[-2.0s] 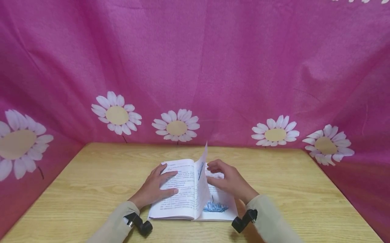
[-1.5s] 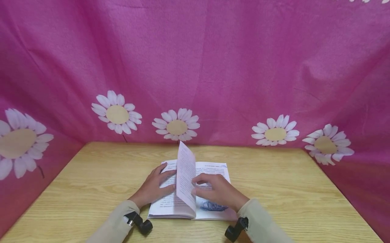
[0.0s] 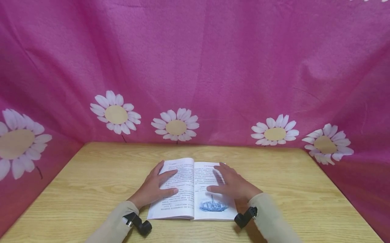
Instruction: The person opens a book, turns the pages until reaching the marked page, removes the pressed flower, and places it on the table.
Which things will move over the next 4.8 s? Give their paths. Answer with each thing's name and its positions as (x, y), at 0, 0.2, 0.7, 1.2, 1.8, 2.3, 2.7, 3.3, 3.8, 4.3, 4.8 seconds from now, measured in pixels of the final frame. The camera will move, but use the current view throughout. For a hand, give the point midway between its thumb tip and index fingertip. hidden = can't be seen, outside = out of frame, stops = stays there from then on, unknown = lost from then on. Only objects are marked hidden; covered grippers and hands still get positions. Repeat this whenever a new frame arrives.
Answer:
right hand: (212, 174) (220, 173) unknown

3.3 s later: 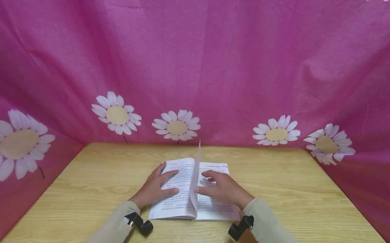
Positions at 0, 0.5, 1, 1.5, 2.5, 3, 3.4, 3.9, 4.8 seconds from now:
left hand: (182, 178) (179, 176) (168, 160) (181, 173) unknown
right hand: (201, 179) (192, 184) (187, 190) (185, 190) (221, 172) stops

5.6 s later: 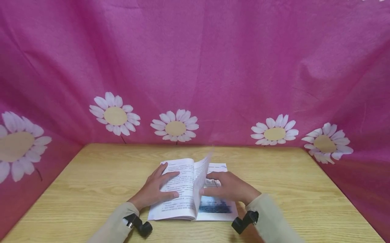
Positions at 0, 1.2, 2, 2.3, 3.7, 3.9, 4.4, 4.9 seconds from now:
small pressed flower: hidden (215, 177) (215, 177) (215, 177) (210, 176) (211, 176) (215, 174) (238, 176)
left hand: (182, 180) (167, 160) unknown
right hand: (204, 180) (189, 190) (187, 195) (191, 193) (218, 181) (218, 182) (223, 182) (246, 182)

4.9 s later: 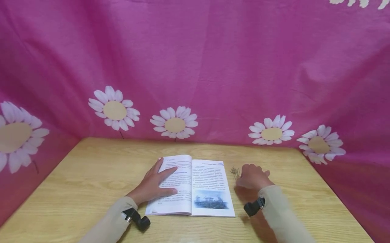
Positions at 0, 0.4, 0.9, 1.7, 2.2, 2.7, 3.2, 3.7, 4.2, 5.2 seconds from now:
red-covered paperback book: (191, 186) (191, 186) (191, 186) (191, 186) (191, 186) (193, 186) (194, 185) (196, 186) (199, 186) (212, 184)
small pressed flower: (235, 173) (246, 174) (247, 175) hidden hidden (248, 174) stops
right hand: (242, 180) (252, 182) (253, 182) (234, 168) (222, 168) stops

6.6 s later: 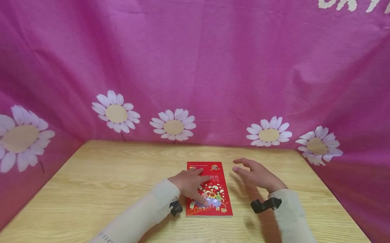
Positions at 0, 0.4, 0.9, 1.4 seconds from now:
right hand: (233, 164) (213, 178) (209, 188) (209, 188)

